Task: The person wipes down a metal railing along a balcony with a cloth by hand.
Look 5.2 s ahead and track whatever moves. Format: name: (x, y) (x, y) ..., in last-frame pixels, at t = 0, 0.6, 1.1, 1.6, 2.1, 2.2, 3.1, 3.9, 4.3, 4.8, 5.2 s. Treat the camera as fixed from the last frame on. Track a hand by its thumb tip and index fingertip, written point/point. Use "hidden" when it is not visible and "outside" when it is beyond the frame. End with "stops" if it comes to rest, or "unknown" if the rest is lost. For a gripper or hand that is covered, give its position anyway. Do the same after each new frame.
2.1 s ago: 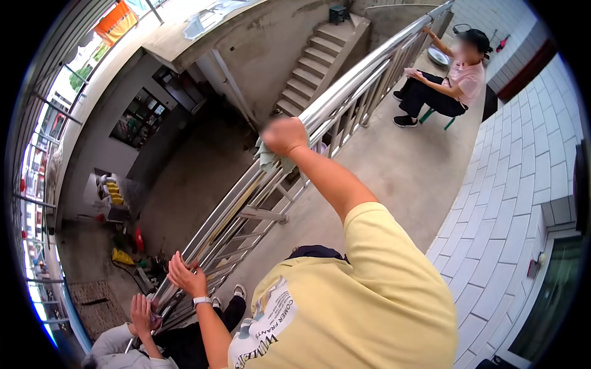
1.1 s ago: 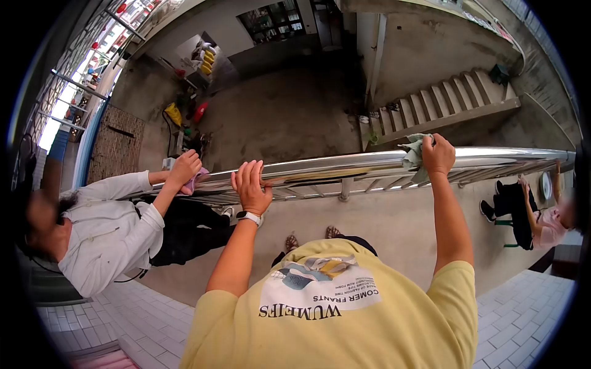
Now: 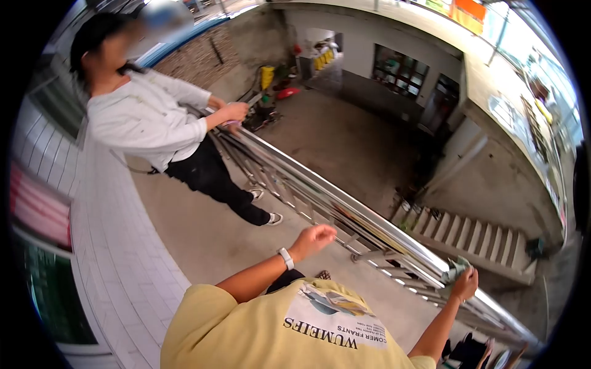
light green cloth: (455, 272) (459, 270) (460, 268) (460, 268) (455, 265) (455, 265) (454, 275) (470, 287) stops
left hand: (331, 237)/(334, 233) (294, 255)/(294, 253) (303, 256)/(303, 254) (317, 200)/(313, 205) (362, 191)/(349, 197) (362, 191)/(348, 196) (358, 191)/(356, 194) (359, 193)/(358, 195) (359, 193)/(357, 195) (358, 192)/(352, 197) (358, 192)/(352, 196)
right hand: (472, 268)/(469, 272) (474, 263)/(471, 269) (473, 263)/(472, 268) (473, 262)/(471, 266) (470, 263)/(467, 266) (468, 263)/(468, 265) (469, 275)/(471, 273) (481, 288)/(486, 282) (482, 288)/(486, 283) (485, 277)/(482, 281) (487, 276)/(483, 280)

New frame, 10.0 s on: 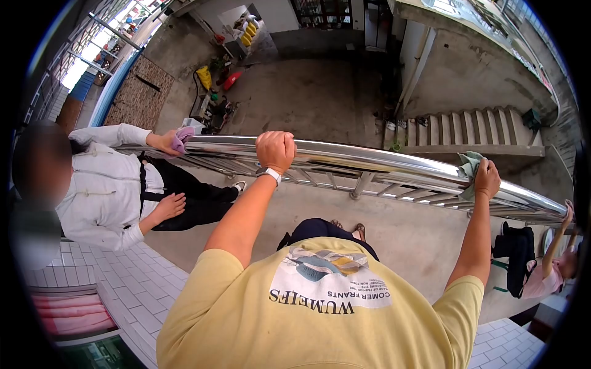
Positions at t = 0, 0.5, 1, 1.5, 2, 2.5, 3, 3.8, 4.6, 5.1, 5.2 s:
left hand: (290, 133)/(291, 137) (285, 126)/(290, 126) (365, 361)/(386, 357) (448, 348)/(482, 346) (340, 259)/(352, 256) (314, 144)/(309, 137) (325, 159)/(311, 134) stops

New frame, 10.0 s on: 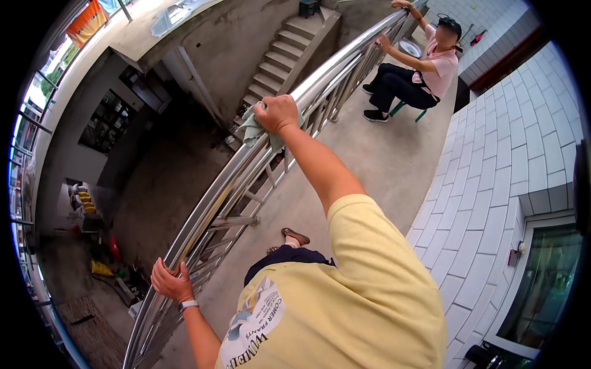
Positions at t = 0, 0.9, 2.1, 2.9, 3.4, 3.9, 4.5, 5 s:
left hand: (182, 259)/(159, 258) (161, 251)/(166, 255) (160, 256)/(164, 255) (159, 256)/(164, 256) (159, 256)/(164, 256) (159, 256)/(165, 257) (160, 254)/(164, 255) (233, 154)/(228, 139)

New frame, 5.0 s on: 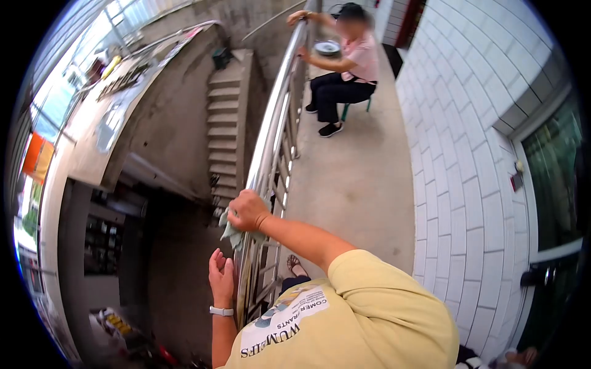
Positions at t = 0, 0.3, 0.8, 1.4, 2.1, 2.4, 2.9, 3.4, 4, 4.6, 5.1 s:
light green cloth: (235, 229) (252, 213) (370, 312) (356, 341) (363, 327) (364, 328) (363, 330) (358, 325) (357, 324) (357, 313) (355, 282)
left hand: (229, 259)/(218, 247) (244, 224)/(231, 206) (258, 189)/(243, 166) (261, 167)/(256, 162) (267, 176)/(257, 169) (269, 175)/(262, 169) (267, 173)/(265, 169) (263, 167)/(260, 166) (265, 182)/(255, 169) (269, 187)/(253, 175) (268, 187)/(251, 171)
right hand: (230, 212)/(237, 211) (259, 190)/(256, 198) (381, 303)/(376, 303) (358, 338)/(359, 342) (366, 327)/(371, 329) (364, 329)/(373, 330) (364, 333)/(373, 332) (360, 327)/(364, 329) (359, 324)/(362, 327) (358, 312)/(362, 309) (367, 275)/(365, 271)

